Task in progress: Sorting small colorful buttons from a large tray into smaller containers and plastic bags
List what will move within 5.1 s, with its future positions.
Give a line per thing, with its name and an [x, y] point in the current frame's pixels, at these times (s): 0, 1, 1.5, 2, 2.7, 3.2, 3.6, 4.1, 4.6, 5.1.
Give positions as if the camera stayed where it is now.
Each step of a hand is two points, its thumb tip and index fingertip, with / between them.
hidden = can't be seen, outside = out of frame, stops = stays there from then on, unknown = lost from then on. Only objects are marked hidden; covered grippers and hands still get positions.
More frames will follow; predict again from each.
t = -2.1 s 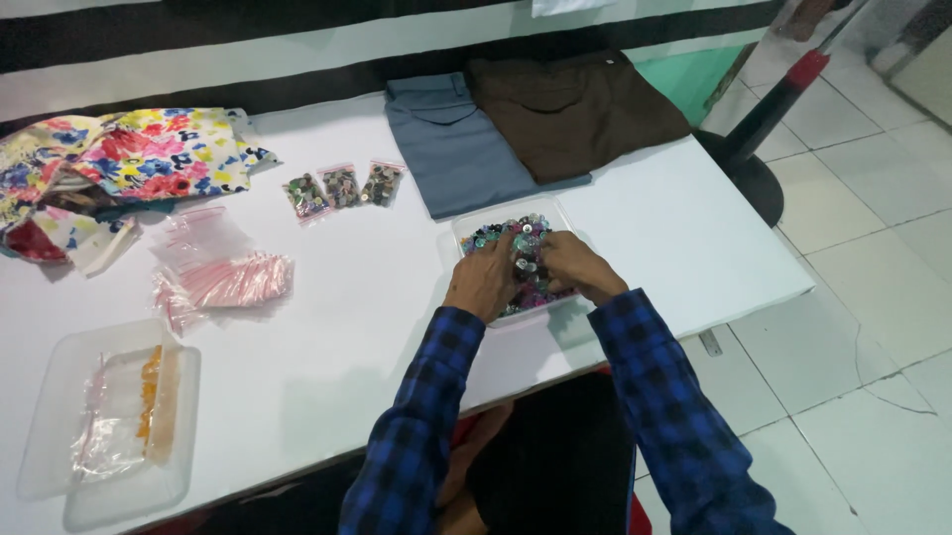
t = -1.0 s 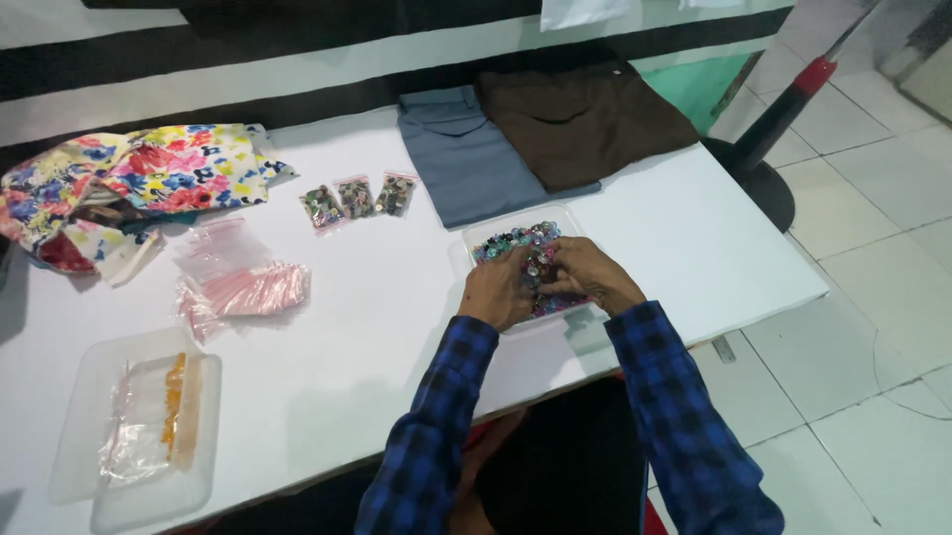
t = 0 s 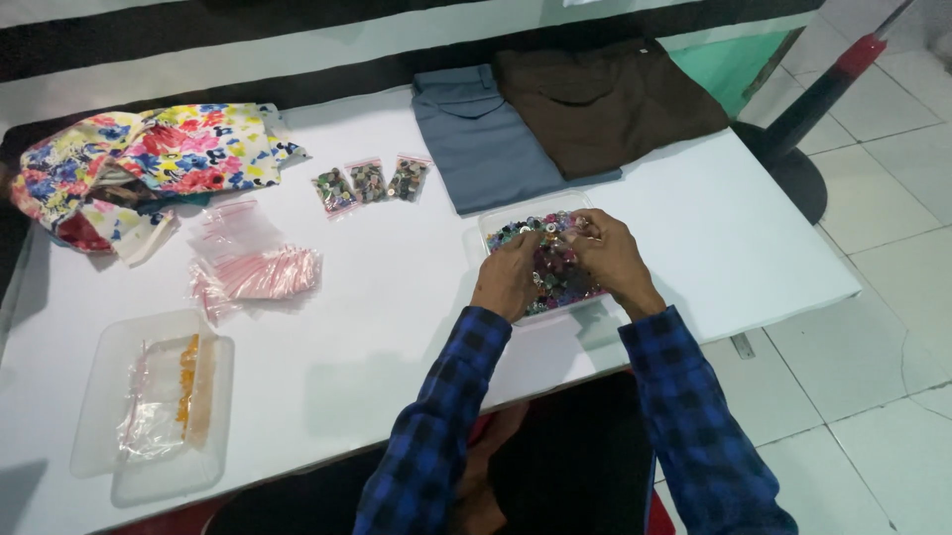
small bunch of orange buttons: hidden hidden hidden hidden hidden hidden [561, 246] [567, 249] [480, 277] [396, 304]
left hand: [527, 279]/[542, 240] [540, 254]/[549, 245] [538, 250]/[548, 232] [538, 272]/[540, 264] [550, 294]/[549, 294] [546, 258]/[551, 253] [553, 241]/[550, 237] [546, 235]/[554, 235] [537, 247]/[539, 232] [392, 311]/[391, 300]
right hand: [568, 239]/[569, 216] [576, 249]/[568, 235] [585, 262]/[581, 257] [566, 259]/[568, 253] [574, 268]/[572, 263] [564, 251]/[558, 251] [567, 236]/[557, 241] [570, 231]/[558, 238] [534, 246]/[529, 238] [400, 307]/[396, 298]

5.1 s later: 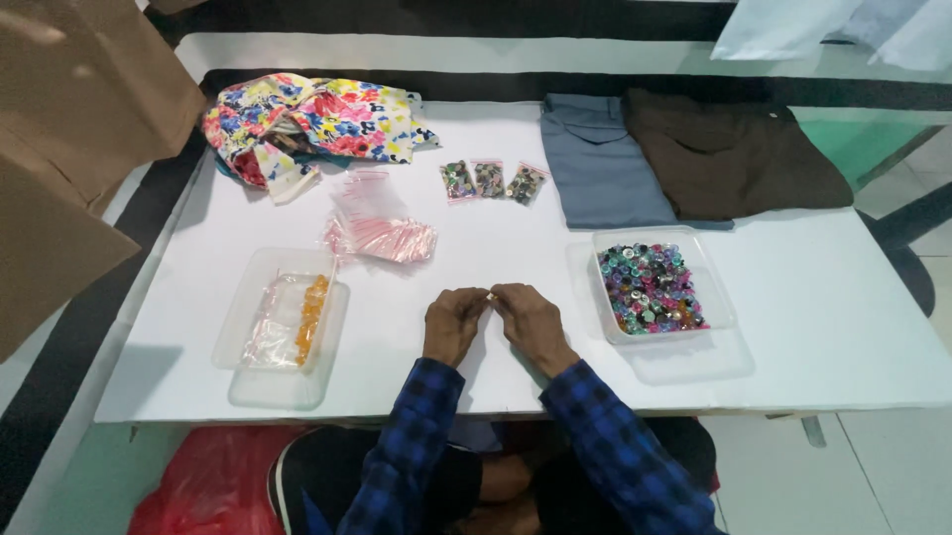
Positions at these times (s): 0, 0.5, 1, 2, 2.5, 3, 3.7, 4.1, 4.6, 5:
left hand: [482, 303]/[484, 293] [474, 312]/[480, 294] [474, 310]/[477, 290] [479, 311]/[476, 297] [477, 310]/[479, 296] [487, 293]/[477, 278] [628, 305]/[639, 287] [627, 300]/[639, 282] [623, 281]/[630, 268] [615, 274]/[630, 267]
right hand: [495, 300]/[492, 291] [489, 307]/[489, 290] [490, 309]/[491, 288] [493, 307]/[490, 292] [494, 307]/[491, 291] [518, 310]/[517, 285] [674, 299]/[674, 302] [663, 295]/[653, 302] [664, 265]/[652, 249] [665, 259]/[662, 249]

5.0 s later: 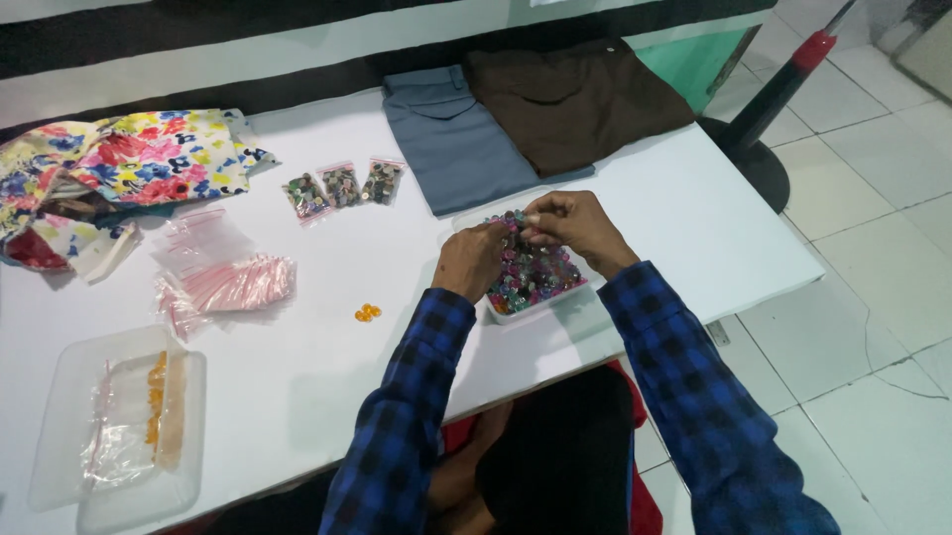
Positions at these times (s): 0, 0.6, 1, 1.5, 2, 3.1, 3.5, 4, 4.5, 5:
left hand: [495, 246]/[508, 235] [491, 254]/[508, 234] [494, 253]/[509, 237] [501, 245]/[511, 228] [515, 252]/[519, 237] [517, 241]/[517, 233] [517, 244]/[515, 241] stops
right hand: [529, 221]/[525, 211] [545, 244]/[545, 240] [536, 245]/[538, 252] [533, 234]/[518, 229] [534, 233]/[518, 228] [534, 221]/[519, 208] [528, 224]/[518, 217] [564, 260]/[565, 255] [558, 251]/[559, 252] [529, 243]/[525, 228]

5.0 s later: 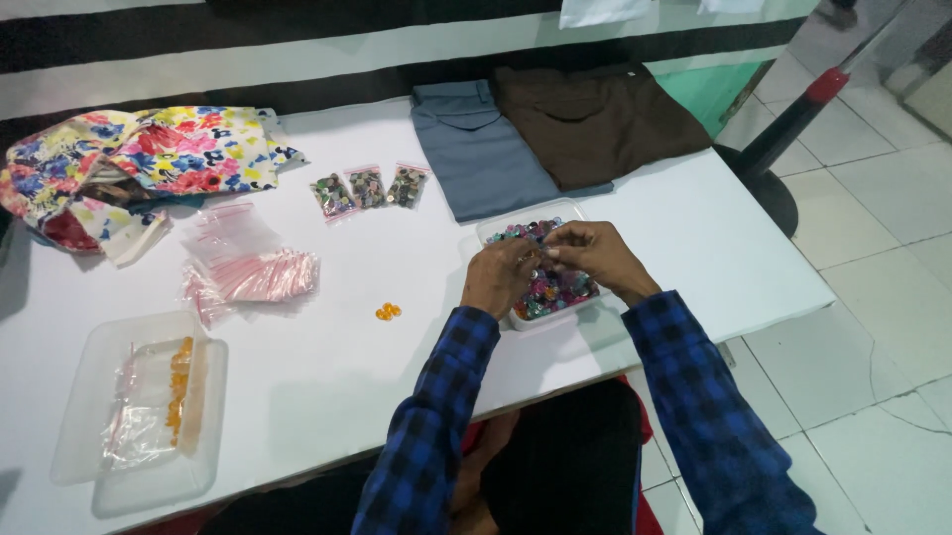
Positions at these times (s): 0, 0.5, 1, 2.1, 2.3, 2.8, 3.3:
right hand: [548, 255]/[544, 240] [546, 252]/[534, 242] [579, 263]/[580, 264] [557, 261]/[548, 257] [564, 248]/[551, 245] [572, 257]/[570, 260] [552, 253]/[550, 259]

